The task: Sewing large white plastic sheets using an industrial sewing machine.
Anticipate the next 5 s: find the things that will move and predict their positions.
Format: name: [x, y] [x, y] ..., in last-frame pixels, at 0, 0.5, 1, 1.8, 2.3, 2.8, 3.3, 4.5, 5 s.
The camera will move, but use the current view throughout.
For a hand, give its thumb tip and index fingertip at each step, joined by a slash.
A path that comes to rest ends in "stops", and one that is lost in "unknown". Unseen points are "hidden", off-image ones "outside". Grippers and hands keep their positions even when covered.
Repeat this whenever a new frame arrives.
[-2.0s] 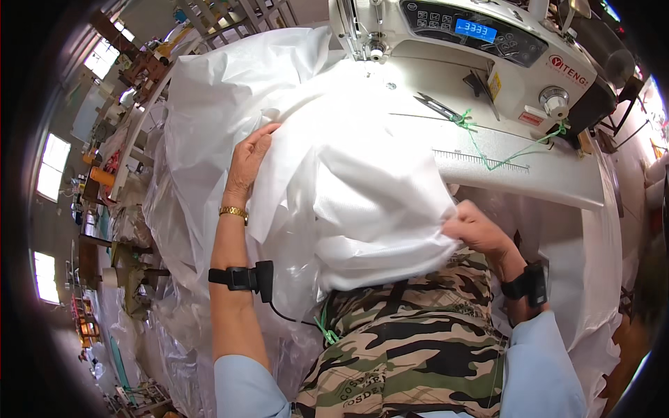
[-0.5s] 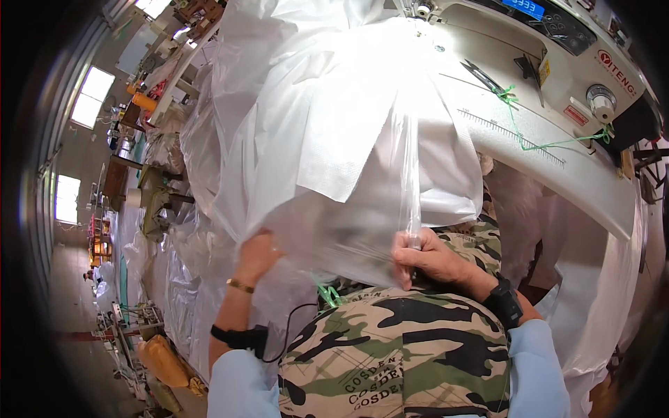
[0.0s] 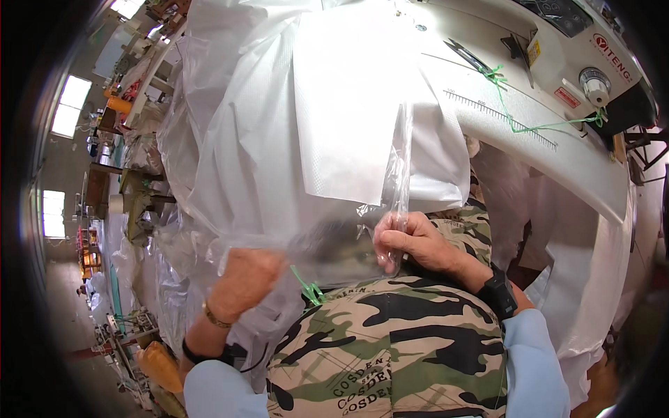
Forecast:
large white plastic sheet with clear liner: [308, 125] [318, 135] [316, 140] [311, 114] [308, 113] [313, 121] [330, 92] [269, 130] [274, 125]
left hand: [278, 264]/[276, 258] [370, 238]/[358, 252] [352, 236]/[339, 245] [345, 176]/[348, 166] [359, 199]/[357, 193] [346, 200]/[349, 194] [294, 156]/[298, 158] [351, 196]/[352, 200] [329, 191]/[328, 197]
right hand: [380, 238]/[378, 246] [384, 237]/[378, 247] [391, 249]/[393, 257] [397, 248]/[397, 259] [362, 246]/[372, 245] [343, 243]/[354, 239] [317, 190]/[317, 164] [351, 234]/[367, 229] [337, 245]/[343, 235]

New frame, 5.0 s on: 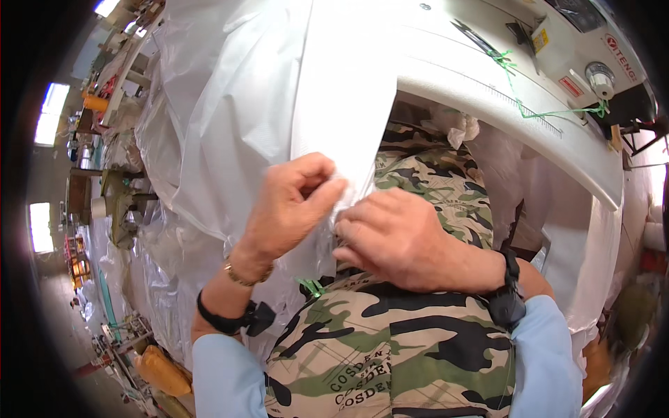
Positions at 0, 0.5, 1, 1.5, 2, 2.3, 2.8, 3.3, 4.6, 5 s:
large white plastic sheet with clear liner: [272, 110] [278, 10] [257, 97] [252, 126] [253, 130] [255, 130] [258, 131] [261, 135] [268, 59] [263, 59]
left hand: [337, 182]/[336, 188] [274, 89]/[292, 91] [319, 187]/[320, 181] [322, 192]/[323, 197] [336, 227]/[323, 221] [334, 222]/[317, 228] [293, 249]/[294, 252] [337, 219]/[327, 190] [300, 187]/[305, 162] [293, 182]/[296, 169]
right hand: [349, 241]/[356, 231] [205, 138]/[200, 129] [346, 156]/[353, 145] [346, 186]/[336, 176] [335, 188]/[341, 179] [328, 186]/[330, 177] [333, 192]/[336, 183] [335, 189]/[333, 182] [337, 129]/[355, 102] [358, 96]/[375, 71]

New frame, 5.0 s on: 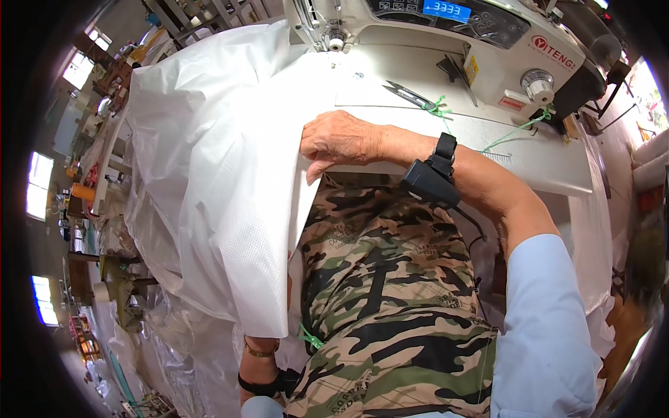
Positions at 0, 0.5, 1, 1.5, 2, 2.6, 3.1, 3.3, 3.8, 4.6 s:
large white plastic sheet with clear liner: [225, 167] [221, 176] [225, 158] [225, 152] [216, 149] [218, 153] [211, 152] [209, 156] [214, 144] [228, 145]
left hand: [277, 269]/[277, 258] [301, 281]/[301, 268] [324, 276]/[322, 268] [308, 247]/[308, 235] [305, 199]/[308, 184] [316, 174]/[319, 157] [285, 187]/[289, 179] [298, 199]/[303, 189] [313, 165]/[316, 156] [323, 183]/[304, 162]
right hand: [313, 186]/[323, 156] [327, 160]/[334, 130] [317, 139]/[323, 107] [309, 146]/[318, 94] [312, 143]/[320, 97] [267, 218]/[263, 208] [303, 253]/[302, 243] [313, 167]/[325, 168] [331, 123]/[330, 98] [337, 108]/[331, 103]

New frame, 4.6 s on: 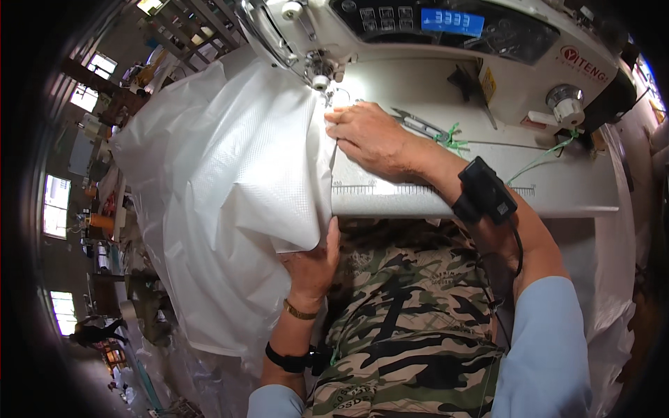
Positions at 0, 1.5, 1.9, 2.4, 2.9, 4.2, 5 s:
large white plastic sheet with clear liner: [230, 193] [216, 190] [210, 186] [216, 183] [218, 185] stops
left hand: [333, 222]/[310, 205] [329, 177]/[320, 176] [319, 179]/[314, 168] [320, 197]/[325, 194] [319, 160]/[318, 159] [324, 127]/[324, 125] [324, 129]/[323, 125]
right hand: [340, 140]/[334, 132] [337, 139]/[332, 137] [337, 137]/[328, 137] [336, 143]/[328, 139] [336, 150]/[331, 131] [338, 133]/[336, 121] [344, 81]/[348, 77]

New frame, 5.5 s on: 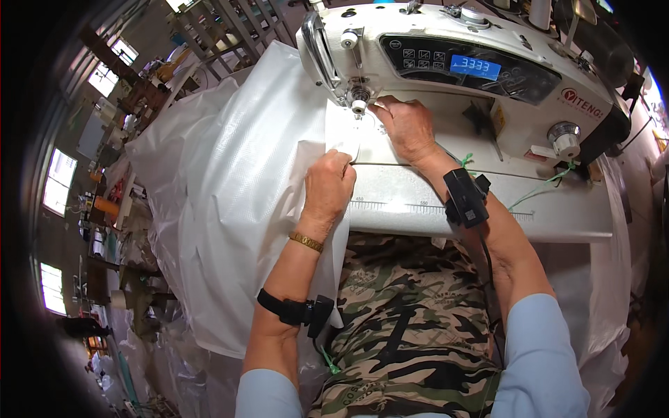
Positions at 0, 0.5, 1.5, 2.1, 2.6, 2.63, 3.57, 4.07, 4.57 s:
large white plastic sheet with clear liner: [246, 193] [245, 200] [234, 241] [256, 233] [327, 299] [327, 298] [327, 326] [293, 329] [295, 289]
left hand: [348, 165]/[349, 163] [352, 144]/[350, 143] [387, 301]/[378, 273] [250, 265]/[226, 237] [225, 246]/[209, 216] [225, 246]/[209, 217] [312, 271]/[322, 242] [129, 363]/[127, 351] [292, 382]/[286, 371]
right hand: [371, 111]/[379, 109] [373, 118]/[387, 123] [412, 181]/[405, 158] [351, 285]/[340, 278] [485, 232]/[478, 209] [510, 210]/[506, 189] [420, 400]/[410, 362] [454, 315]/[453, 314] [371, 292]/[360, 276]

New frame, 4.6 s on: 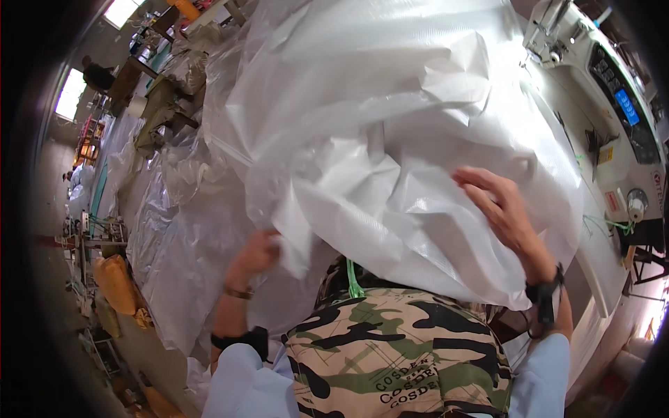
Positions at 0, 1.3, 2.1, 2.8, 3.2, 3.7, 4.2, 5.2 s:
large white plastic sheet with clear liner: [382, 146] [374, 84] [349, 33] [379, 45] [382, 54] [373, 53] [372, 68] [401, 56]
left hand: [284, 250]/[286, 235] [409, 149]/[410, 136] [320, 27]/[317, 18] [301, 113]/[300, 98] [367, 209]/[370, 166] [386, 190]/[388, 184] [254, 217]/[255, 216] [344, 82]/[339, 83]
right hand: [466, 191]/[459, 172] [466, 99]/[446, 87] [421, 69]/[407, 55] [413, 55]/[400, 46] [436, 164]/[448, 144] [477, 178]/[477, 169] [457, 199]/[439, 190] [472, 209]/[478, 217]

